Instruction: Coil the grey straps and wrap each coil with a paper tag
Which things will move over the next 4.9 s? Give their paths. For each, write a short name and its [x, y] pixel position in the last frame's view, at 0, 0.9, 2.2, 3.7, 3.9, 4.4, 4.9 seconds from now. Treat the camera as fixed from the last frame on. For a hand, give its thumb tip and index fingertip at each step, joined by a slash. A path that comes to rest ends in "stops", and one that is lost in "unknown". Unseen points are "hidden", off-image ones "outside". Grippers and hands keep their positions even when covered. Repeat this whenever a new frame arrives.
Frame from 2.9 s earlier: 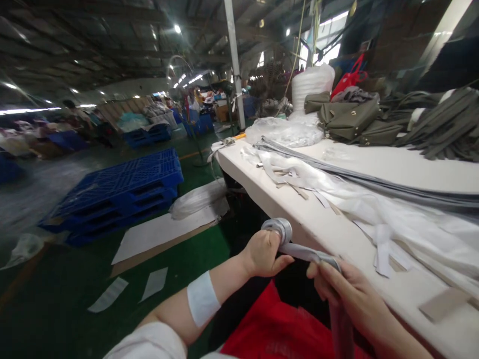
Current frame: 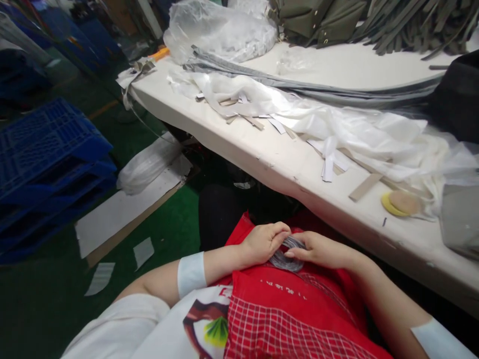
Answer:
grey strap in clear sleeve: [287, 255] [273, 244] [272, 241] [270, 256] [271, 254] [270, 259] [273, 267]
white paper tag strip: [329, 165] [329, 165] [313, 166] [275, 247] [287, 252] [284, 250] [284, 242]
left hand: [289, 234]/[294, 238] [276, 230]/[275, 239] [276, 229]/[270, 237] [276, 229]/[278, 241] [276, 228]/[278, 241] [275, 235]/[281, 243] [283, 257]/[279, 255]
right hand: [285, 254]/[287, 258] [324, 169]/[331, 168] [330, 168]/[326, 174] [277, 249]/[274, 249] [280, 253]/[278, 244] [283, 257]/[279, 251] [288, 242]/[287, 239]

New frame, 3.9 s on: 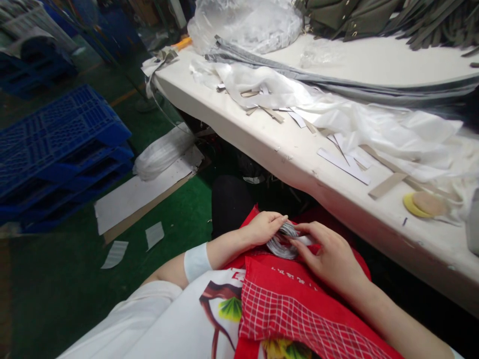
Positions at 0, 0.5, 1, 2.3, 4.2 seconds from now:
grey strap in clear sleeve: [284, 241] [284, 245] [288, 251] [294, 244] [342, 223]
white paper tag strip: [302, 240] [298, 239] [299, 230] [298, 227] [328, 228]
left hand: [292, 217]/[291, 230] [291, 223]/[295, 232] [300, 243]/[294, 242] [299, 231]/[293, 230] [343, 225]/[334, 217]
right hand: [295, 240]/[293, 232] [298, 244]/[293, 238] [305, 230]/[304, 227] [302, 227]/[295, 230] outside

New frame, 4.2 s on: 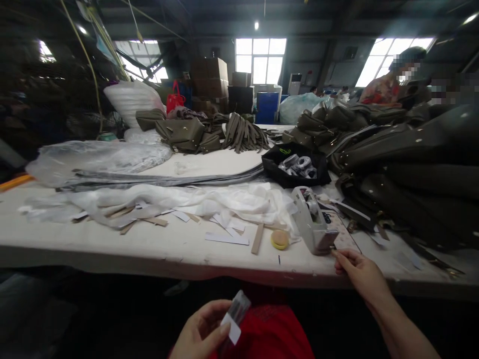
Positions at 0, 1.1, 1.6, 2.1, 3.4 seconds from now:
grey strap in clear sleeve: [236, 313] [217, 311] [220, 306] [289, 190] hidden
white paper tag strip: [231, 329] [213, 324] [218, 324] [284, 197] hidden
left hand: [231, 322]/[233, 308] [212, 317]/[216, 306] [210, 323]/[219, 309] [212, 312]/[218, 294] [167, 281]/[172, 277]
right hand: [331, 252]/[333, 259] [217, 334]/[227, 342] [214, 319]/[213, 327] [281, 205]/[286, 199] [243, 169]/[246, 174]

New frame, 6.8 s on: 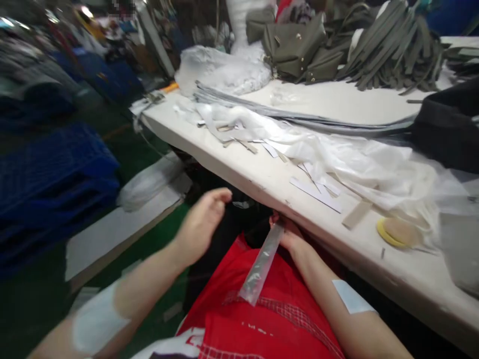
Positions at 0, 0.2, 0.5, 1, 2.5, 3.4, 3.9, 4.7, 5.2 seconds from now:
grey strap in clear sleeve: [263, 261] [254, 250] [250, 241] [256, 238] [248, 243] [249, 234] [249, 249] [205, 202] [254, 220]

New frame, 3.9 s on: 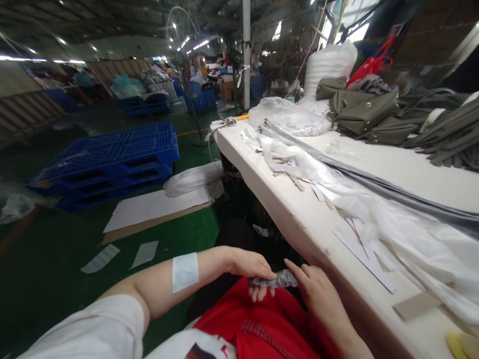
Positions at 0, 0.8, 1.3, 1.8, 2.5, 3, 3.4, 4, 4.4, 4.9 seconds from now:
grey strap in clear sleeve: [275, 280] [264, 220] [299, 254] [290, 244] [274, 210] [291, 251] [267, 206] [279, 245] [281, 231] [278, 248]
left hand: [279, 276]/[270, 297] [256, 176]/[264, 172] [294, 254]/[288, 283] [290, 252]/[298, 234] [277, 211]/[292, 199] [292, 243]/[290, 273] [272, 216]/[283, 200] [278, 217]/[289, 255] [293, 253]/[285, 241] [281, 226]/[278, 267]
right hand: [303, 280]/[285, 263] [275, 286]/[260, 297] [325, 254]/[324, 233] [320, 278]/[300, 303] [273, 285]/[261, 301] [307, 260]/[304, 234] [273, 303]/[262, 312] [287, 257]/[279, 249] [301, 271]/[291, 280] [304, 259]/[293, 276]

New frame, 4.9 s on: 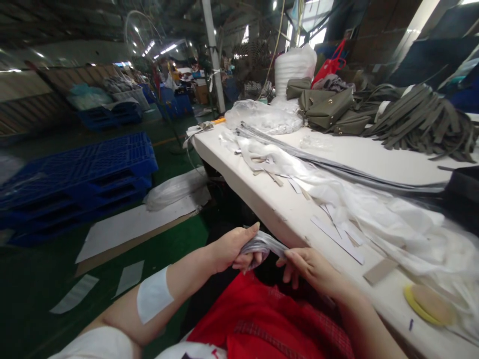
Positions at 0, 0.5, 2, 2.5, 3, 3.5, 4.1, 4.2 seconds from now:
grey strap in clear sleeve: [260, 244] [270, 230] [288, 312] [277, 307] [271, 313] [270, 314] [265, 319] [266, 319]
white paper tag strip: [337, 240] [337, 240] [337, 240] [327, 229] [330, 230] [326, 233] [286, 336] [280, 334]
left hand: [258, 223]/[260, 263] [266, 207]/[280, 237] [284, 296]/[292, 304] [279, 289]/[268, 298] [278, 288]/[270, 297] [277, 291]/[281, 306] [272, 290]/[275, 303] [272, 290]/[276, 303]
right hand: [284, 249]/[278, 268] [283, 242]/[269, 266] [289, 312]/[285, 310] [338, 241]/[336, 241] [341, 237]/[340, 243] [345, 252]/[336, 240] [290, 333]/[306, 358] [282, 329]/[295, 352]

